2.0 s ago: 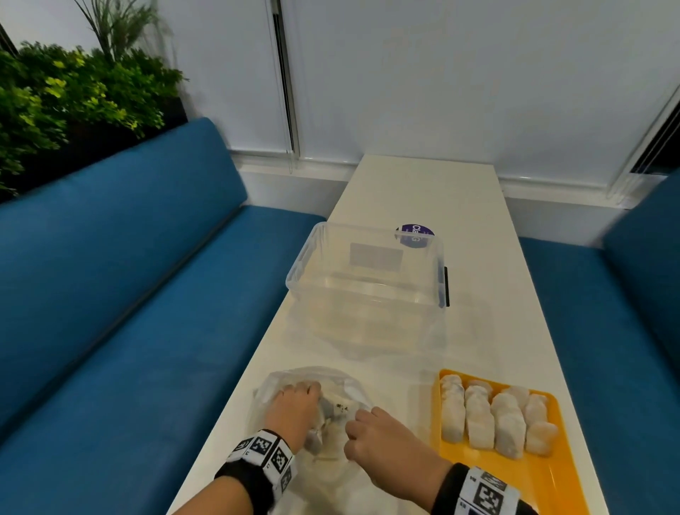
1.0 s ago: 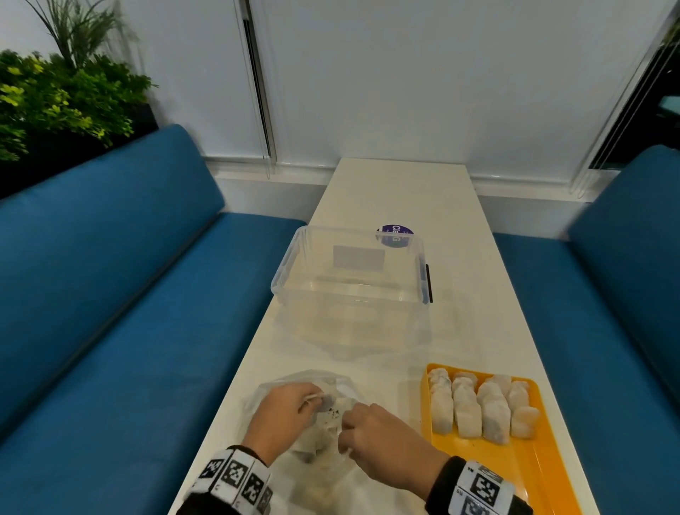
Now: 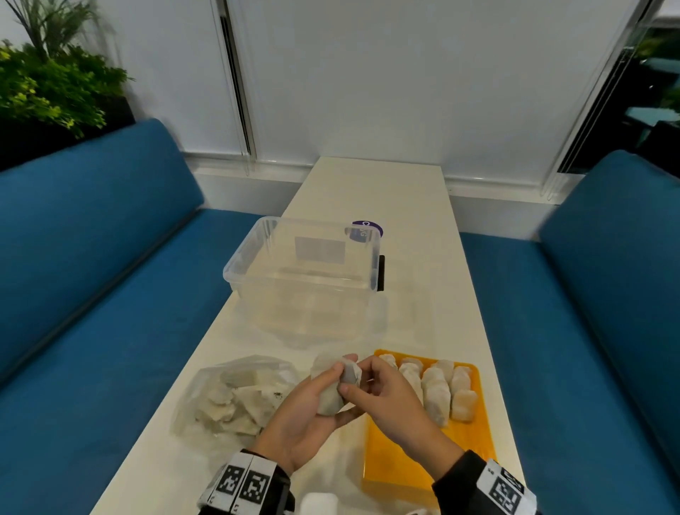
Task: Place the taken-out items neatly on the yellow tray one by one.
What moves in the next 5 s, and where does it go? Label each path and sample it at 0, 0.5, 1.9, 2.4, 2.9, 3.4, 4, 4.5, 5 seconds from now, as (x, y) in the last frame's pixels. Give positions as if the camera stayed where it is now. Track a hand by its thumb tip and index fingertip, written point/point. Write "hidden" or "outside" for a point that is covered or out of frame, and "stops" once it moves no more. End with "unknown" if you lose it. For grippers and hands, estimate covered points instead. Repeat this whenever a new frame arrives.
bunch of white tea bags: (336, 384) (368, 400) (344, 394) (340, 388) (360, 388) (359, 380) (355, 386) hidden hidden
white tea bag: hidden hidden (434, 377) (462, 417) stops
white tea bag: hidden hidden hidden hidden hidden hidden (366, 379) (387, 376) (394, 384)
left hand: (344, 363)/(363, 358) (369, 391)/(384, 384) (354, 381)/(360, 377) (355, 382)/(357, 377) (372, 390)/(369, 379) (366, 381)/(370, 369) (369, 381)/(372, 374) (332, 396)/(335, 379) (326, 394)/(334, 377)
right hand: (339, 386)/(348, 380) (381, 380)/(385, 358) (443, 362)/(435, 361) (458, 395)/(456, 398) (426, 361)/(422, 357) (372, 358)/(380, 349) (372, 370)/(371, 364) (394, 359)/(387, 353) (395, 365)/(389, 370)

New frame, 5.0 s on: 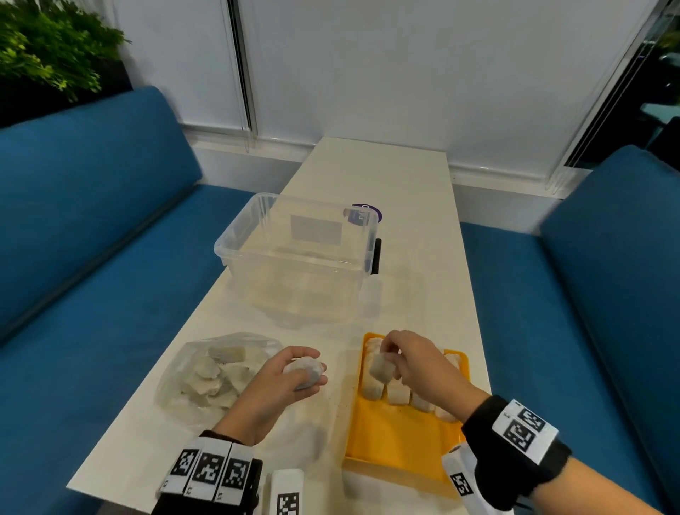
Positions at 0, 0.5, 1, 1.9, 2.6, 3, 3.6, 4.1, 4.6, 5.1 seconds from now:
white tea bag: (382, 367) (373, 391) stops
white tea bag: (305, 372) (306, 380) (322, 372) (364, 359) (397, 400) stops
large bunch of white tea bags: hidden hidden hidden hidden hidden hidden hidden hidden (222, 364) (258, 355)
left hand: (313, 374)/(322, 357) (315, 376)/(318, 364) (328, 369)/(330, 358) (334, 383)/(341, 372) (262, 391)/(275, 390) (207, 399)/(220, 396) (230, 392)/(234, 361) (217, 375)/(224, 362) (221, 365)/(242, 352) (265, 353)/(279, 332)
right hand: (385, 349)/(379, 353) (376, 373)/(373, 372) (340, 352)/(341, 360) (373, 338)/(368, 334) (399, 377)/(401, 379) (402, 373)/(403, 379) (290, 444)/(265, 428) (274, 424)/(269, 421) (268, 400)/(263, 392) (275, 350)/(282, 342)

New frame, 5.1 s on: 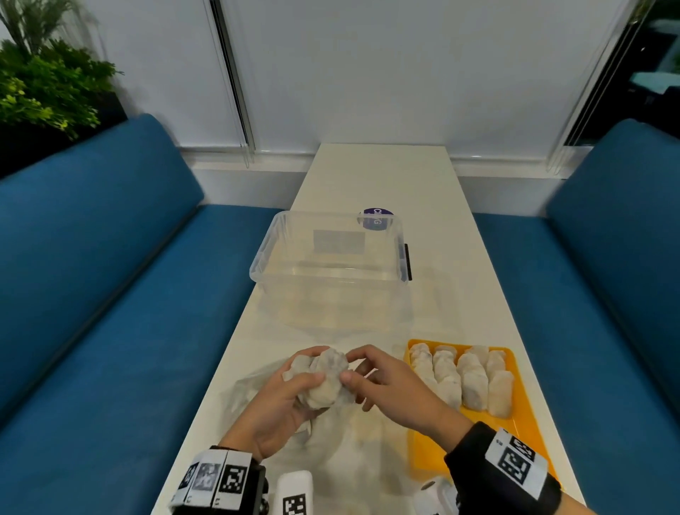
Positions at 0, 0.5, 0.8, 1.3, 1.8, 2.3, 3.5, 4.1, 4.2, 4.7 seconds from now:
large bunch of white tea bags: (321, 379) (377, 396) (395, 401) (399, 405) (389, 392) (377, 392) (386, 393) (409, 391) (409, 392) (397, 401)
white tea bag: hidden hidden hidden (434, 400) (431, 386) (462, 369) (479, 405) (508, 413) stops
white tea bag: hidden hidden hidden hidden hidden hidden hidden hidden (425, 377) (444, 381)
left hand: (328, 377)/(334, 353) (384, 381)/(396, 363) (400, 385)/(408, 367) (408, 390)/(409, 373) (400, 377)/(402, 361) (388, 377)/(390, 363) (398, 378)/(400, 365) (429, 385)/(425, 370) (431, 388)/(426, 371) (408, 368)/(417, 373)
right hand: (337, 373)/(341, 363) (400, 384)/(399, 368) (415, 382)/(413, 380) (423, 377)/(415, 384) (427, 357)/(421, 357) (467, 357)/(457, 349) (476, 385)/(469, 386) (420, 362)/(408, 350) (419, 368)/(410, 361) (447, 356)/(438, 352)

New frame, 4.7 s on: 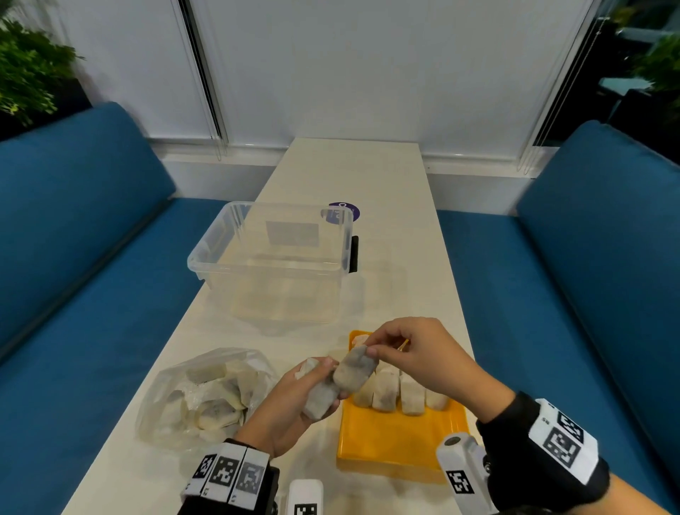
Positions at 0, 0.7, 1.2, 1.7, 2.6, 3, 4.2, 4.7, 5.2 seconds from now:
large bunch of white tea bags: (318, 391) (320, 386) (321, 385) (322, 386) (321, 387) (330, 384) (317, 381) (319, 381) (319, 370)
white tea bag: (355, 368) (409, 362) (410, 372) (420, 386) (439, 396) (438, 406) stops
white tea bag: hidden hidden hidden hidden hidden hidden (361, 356) (366, 356) (352, 376)
left hand: (332, 357)/(341, 362) (335, 362)/(341, 362) (336, 361)/(342, 361) (335, 361)/(341, 359) (335, 366)/(341, 361) (334, 381)/(347, 360) (333, 366)/(338, 366) (334, 365)/(341, 366) (350, 380)/(345, 353)
right hand: (366, 344)/(359, 341) (419, 359)/(414, 356) (420, 358)/(413, 356) (421, 377)/(419, 376) (432, 375)/(434, 375) (404, 354)/(401, 348) (371, 342)/(368, 338) (374, 347)/(370, 342) (352, 358)/(349, 357)

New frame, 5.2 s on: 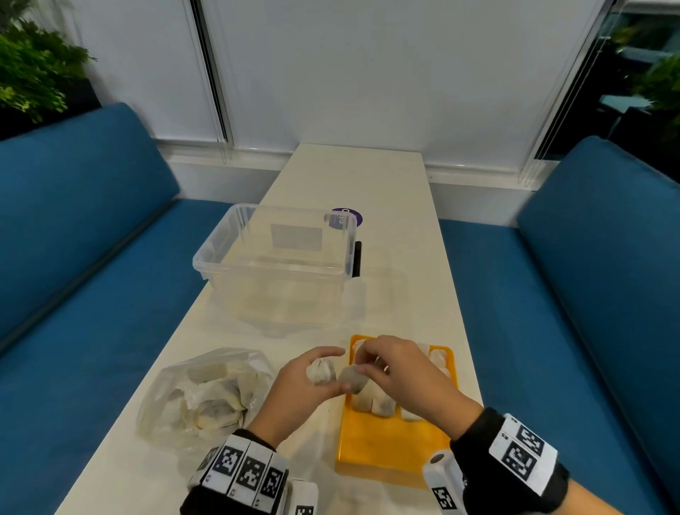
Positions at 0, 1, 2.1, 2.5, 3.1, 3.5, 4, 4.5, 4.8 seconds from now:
large bunch of white tea bags: (321, 372) (304, 378) (324, 380) (323, 381) (321, 386) (322, 385) (324, 382) (321, 369) hidden
white tea bag: (354, 379) (357, 405) stops
white tea bag: hidden hidden (347, 386) (367, 374) (385, 403) (389, 412) stops
white tea bag: hidden hidden hidden hidden hidden hidden (344, 387) (347, 386) (360, 387)
left hand: (351, 383)/(347, 356) (320, 371)/(315, 362) (347, 376)/(354, 378) (342, 374)/(350, 371) (327, 374)/(325, 357) (333, 381)/(330, 362) (338, 378)/(337, 371) (339, 373)/(340, 358) (325, 366)/(338, 361)
right hand: (354, 361)/(351, 360) (362, 387)/(362, 388) (345, 365)/(337, 360) (372, 361)/(369, 361) (386, 389)/(383, 388) (374, 373)/(374, 372) (348, 384)/(353, 382) (340, 394)/(341, 354) (353, 373)/(348, 361)

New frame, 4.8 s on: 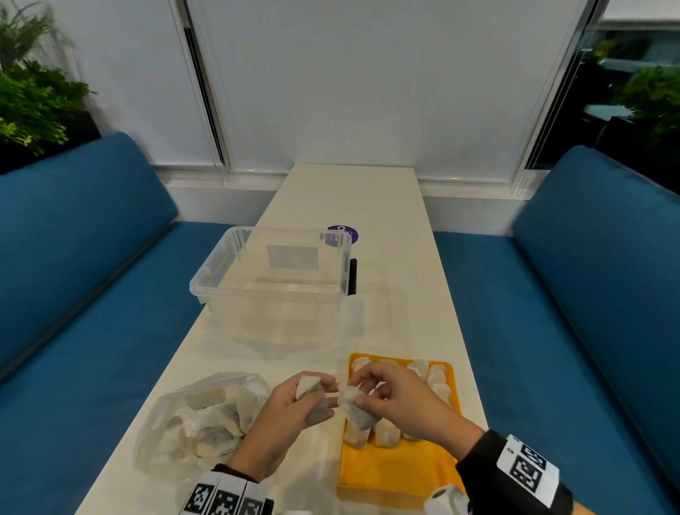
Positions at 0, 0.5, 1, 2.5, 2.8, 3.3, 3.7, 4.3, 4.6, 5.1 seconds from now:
white tea bag: (357, 408) (360, 403) (389, 404) (413, 429) stops
white tea bag: (310, 391) (328, 388) (321, 391) (374, 401) (436, 426) (443, 435) (436, 433) stops
bunch of white tea bags: hidden hidden hidden hidden hidden hidden hidden hidden (238, 421) (211, 414)
left hand: (322, 388)/(335, 382) (353, 391)/(357, 387) (337, 395)/(335, 378) (346, 400)/(347, 392) (295, 402)/(300, 399) (224, 435)/(237, 427) (200, 422)/(212, 414) (238, 441)/(256, 406) (234, 424)/(246, 417) (223, 399)/(234, 394)
right hand: (350, 394)/(345, 382) (352, 389)/(345, 375) (387, 394)/(385, 391) (382, 387)/(378, 386) (434, 408)/(431, 409) (438, 407)/(440, 408) (332, 418)/(325, 407) (266, 486)/(258, 473) (264, 471)/(257, 458) (219, 418)/(229, 382)

